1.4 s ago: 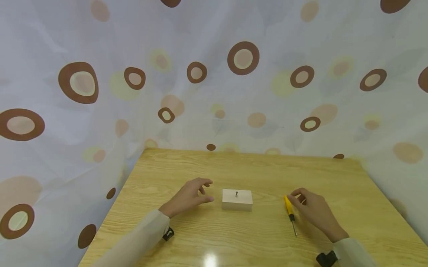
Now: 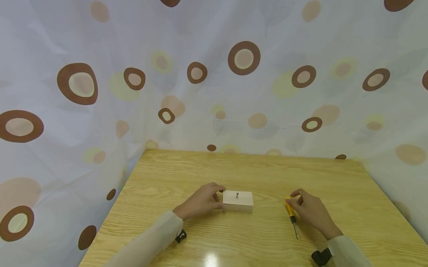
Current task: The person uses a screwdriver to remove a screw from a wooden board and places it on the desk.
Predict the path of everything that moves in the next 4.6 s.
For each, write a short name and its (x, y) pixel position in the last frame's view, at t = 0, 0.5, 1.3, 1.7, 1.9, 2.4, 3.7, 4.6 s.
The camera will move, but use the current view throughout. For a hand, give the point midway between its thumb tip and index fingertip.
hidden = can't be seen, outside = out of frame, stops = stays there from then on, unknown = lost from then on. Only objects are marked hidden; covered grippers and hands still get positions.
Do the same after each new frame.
yellow-handled screwdriver: (292, 217) (292, 216) (292, 216) (292, 215) (291, 211) (283, 200) (253, 177) (242, 178)
right hand: (289, 195) (288, 195) (287, 198) (287, 194) (285, 190) (280, 178) (258, 161) (247, 162)

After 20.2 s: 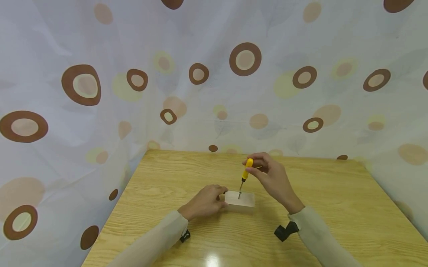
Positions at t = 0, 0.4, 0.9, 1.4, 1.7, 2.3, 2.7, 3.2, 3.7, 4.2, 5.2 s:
yellow-handled screwdriver: (245, 176) (253, 177) (261, 182) (275, 188) (282, 194) (295, 202) (302, 206) (305, 210) (306, 213) stops
left hand: (233, 195) (233, 195) (233, 195) (233, 195) (233, 195) (233, 195) (233, 195) (233, 195) (233, 195) (237, 190) (247, 192)
right hand: (251, 163) (257, 162) (265, 164) (276, 169) (281, 174) (292, 180) (298, 184) (300, 187) (300, 190) stops

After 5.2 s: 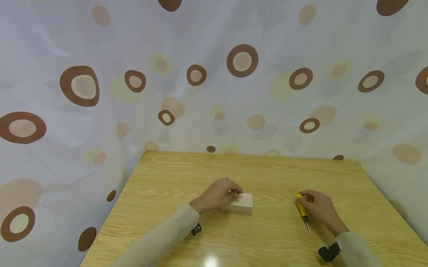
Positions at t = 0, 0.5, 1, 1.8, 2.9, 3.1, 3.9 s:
small dark screw: (237, 197) (237, 196) (232, 195) (223, 193) (195, 201) (194, 202) (188, 207)
left hand: (245, 192) (244, 193) (244, 192) (231, 187) (204, 194) (202, 195) (198, 199)

